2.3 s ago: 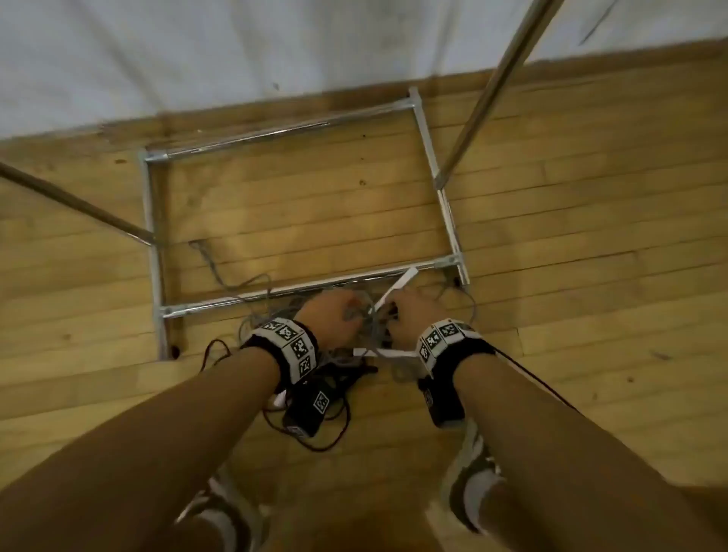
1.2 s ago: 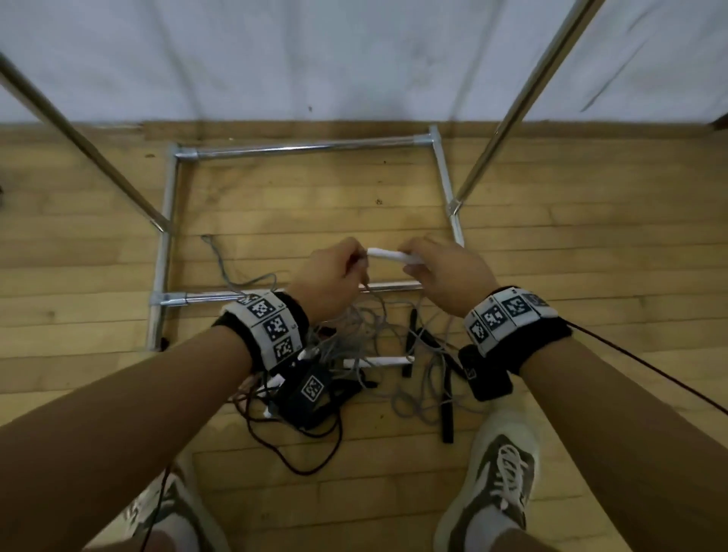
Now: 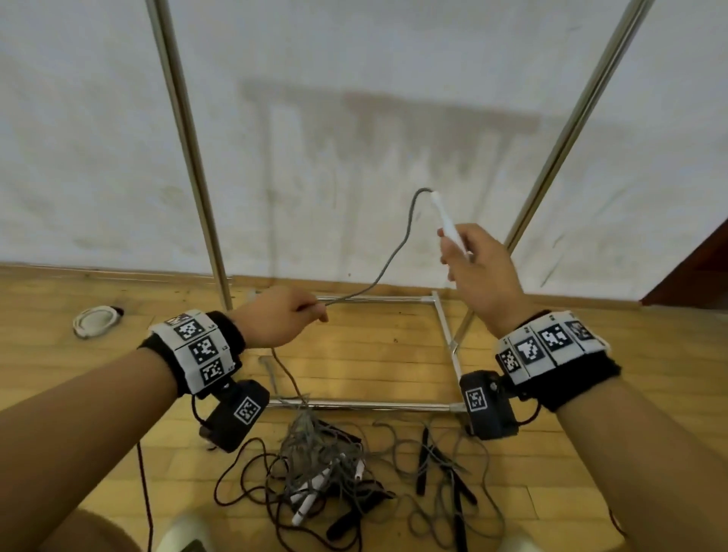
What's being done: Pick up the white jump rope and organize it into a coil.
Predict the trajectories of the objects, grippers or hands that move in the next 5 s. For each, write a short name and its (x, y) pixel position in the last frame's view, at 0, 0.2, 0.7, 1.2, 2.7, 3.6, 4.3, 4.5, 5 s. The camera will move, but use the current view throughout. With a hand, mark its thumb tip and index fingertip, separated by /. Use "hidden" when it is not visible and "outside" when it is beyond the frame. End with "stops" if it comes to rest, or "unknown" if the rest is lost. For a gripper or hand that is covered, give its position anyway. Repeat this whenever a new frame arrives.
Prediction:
white-handled jump rope with gray cord: (438, 225) (402, 257) (420, 243) (451, 267) (408, 285) (428, 286) (411, 270) (426, 258) (400, 299)
left hand: (323, 301)/(328, 319) (361, 290)/(358, 307) (358, 325)/(358, 339) (353, 310)/(347, 330) (401, 287)/(395, 308) (373, 335)/(364, 354) (376, 337)/(375, 354) (368, 345)/(366, 366) (388, 298)/(384, 319)
right hand: (445, 235)/(438, 234) (393, 271)/(395, 261) (415, 253)/(426, 271) (461, 283)/(457, 280) (405, 302)/(407, 307) (449, 301)/(439, 296) (413, 268)/(429, 289) (435, 246)/(451, 272) (395, 309)/(390, 304)

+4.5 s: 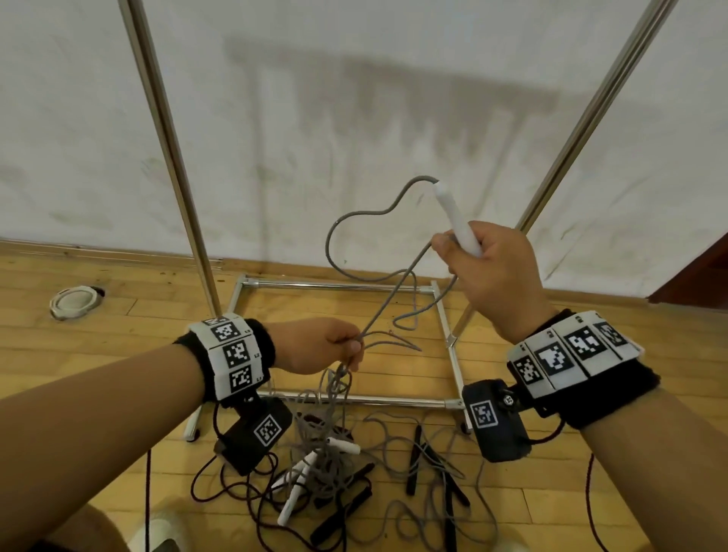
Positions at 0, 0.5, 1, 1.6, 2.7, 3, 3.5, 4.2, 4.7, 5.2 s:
white-handled jump rope with gray cord: (427, 245) (395, 292) (404, 267) (434, 269) (433, 254) (413, 265) (409, 253) (392, 280) (407, 254) (419, 259)
left hand: (357, 342)/(354, 365) (381, 290)/(376, 315) (366, 322)/(362, 336) (337, 309)/(346, 326) (320, 292)/(321, 312) (346, 293)/(340, 315) (328, 297)/(336, 303) (348, 295)/(342, 315) (321, 296)/(323, 307) (318, 282)/(316, 302)
right hand: (438, 231)/(456, 262) (388, 304)/(383, 298) (406, 263)/(418, 281) (459, 278)/(456, 278) (450, 249)/(463, 270) (409, 297)/(407, 276) (413, 249)/(416, 269) (387, 289)/(387, 279) (410, 248)/(408, 265) (427, 280)/(423, 265)

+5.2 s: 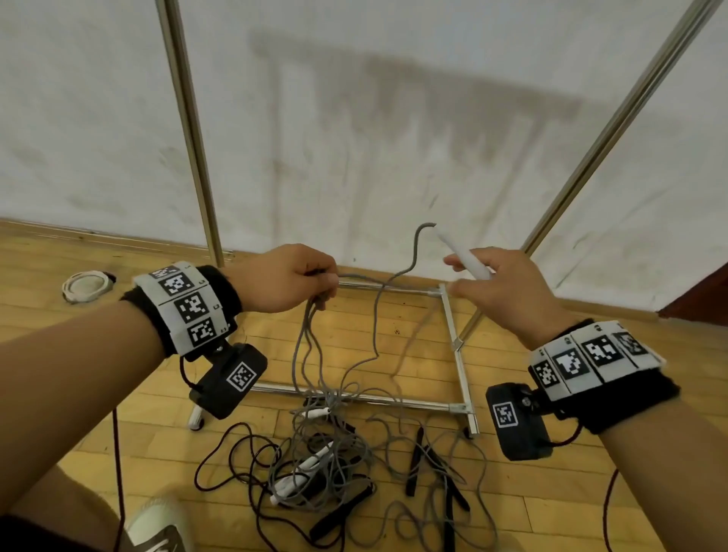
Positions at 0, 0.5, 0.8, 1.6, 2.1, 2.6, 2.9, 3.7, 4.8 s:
white-handled jump rope with gray cord: (438, 259) (396, 273) (420, 267) (434, 247) (460, 260) (405, 260) (457, 215) (412, 259) (414, 257)
left hand: (335, 277)/(333, 297) (368, 287)/(366, 292) (332, 277)/(341, 283) (374, 294)/(355, 302) (335, 301)/(335, 316) (382, 263)/(367, 279) (351, 323)/(343, 344) (384, 269)/(368, 287) (380, 268)/(372, 288)
right hand: (444, 281)/(441, 265) (392, 276)/(400, 293) (424, 268)/(427, 280) (440, 242)/(438, 264) (483, 255)/(480, 256) (397, 265)/(396, 284) (461, 213)/(455, 230) (404, 264)/(407, 274) (405, 261)/(403, 271)

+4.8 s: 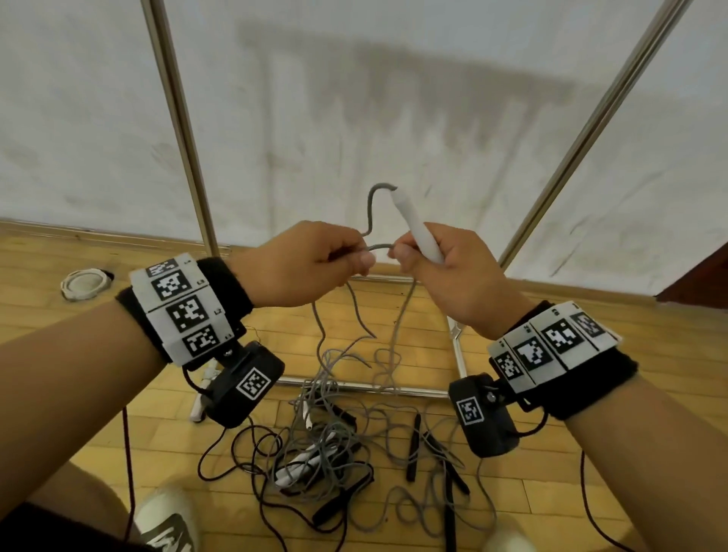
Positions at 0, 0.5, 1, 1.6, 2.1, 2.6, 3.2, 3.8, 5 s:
white-handled jump rope with gray cord: (404, 241) (469, 196) (393, 255) (466, 199) (443, 229) (479, 202) (510, 216) (383, 291) (408, 243)
left hand: (371, 253)/(363, 274) (330, 334)/(323, 357) (369, 250)/(356, 279) (320, 341)/(323, 325) (369, 324)/(367, 284) (355, 328)/(352, 339) (329, 354)/(320, 356) (374, 279)/(360, 270) (390, 282)/(391, 287)
right hand: (395, 246)/(393, 255) (481, 187)/(474, 186) (380, 273)/(376, 287) (478, 195)/(468, 207) (439, 231)/(437, 247) (493, 198)/(482, 208) (539, 209)/(528, 217) (399, 273)/(393, 274) (403, 241)/(406, 234)

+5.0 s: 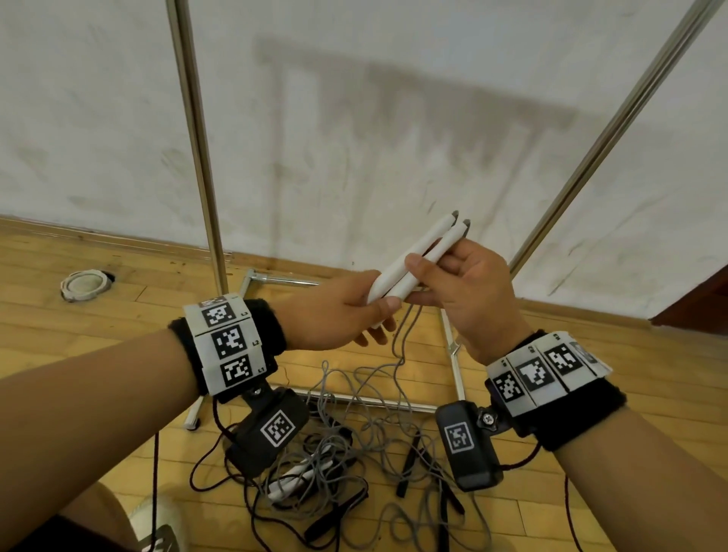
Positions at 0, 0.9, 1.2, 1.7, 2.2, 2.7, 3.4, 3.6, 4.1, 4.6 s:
white-handled jump rope with gray cord: (416, 261) (403, 202) (393, 206) (414, 226) (417, 236) (426, 254) (411, 387) (395, 348) (402, 288) (420, 282)
left hand: (398, 298)/(397, 303) (363, 240)/(364, 258) (358, 235)/(358, 253) (389, 272)/(397, 277) (405, 259)/(390, 295) (418, 271)/(393, 300) (391, 396)/(355, 397) (386, 360)/(354, 367) (392, 306)/(377, 323) (400, 307)/(393, 325)
right hand: (412, 258)/(415, 251) (456, 252)/(452, 278) (443, 259)/(431, 261) (396, 275)/(398, 273) (387, 298)/(389, 294) (428, 327)/(422, 348) (387, 342)/(405, 371) (391, 315)/(388, 351) (397, 321)/(383, 327) (419, 341)/(395, 324)

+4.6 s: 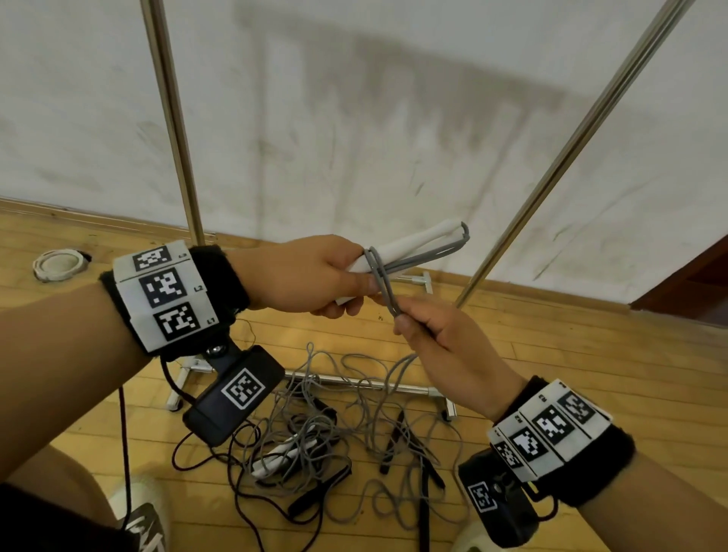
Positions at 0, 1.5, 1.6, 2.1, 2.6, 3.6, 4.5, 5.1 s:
white-handled jump rope with gray cord: (400, 257) (366, 300) (371, 284) (401, 278) (416, 258) (380, 326) (399, 291) (390, 355)
left hand: (380, 282)/(372, 300) (355, 314)/(334, 321) (357, 300)/(337, 308) (380, 296)/(377, 308) (388, 285)/(361, 296) (359, 335)/(331, 339) (377, 314)/(382, 325) (365, 364)/(343, 365)
right hand: (399, 317)/(376, 300) (378, 303)/(375, 313) (381, 309)/(367, 305) (393, 320)/(372, 323) (398, 307)/(391, 339) (395, 278)/(396, 315) (398, 316)/(389, 321) (393, 318)/(411, 329)

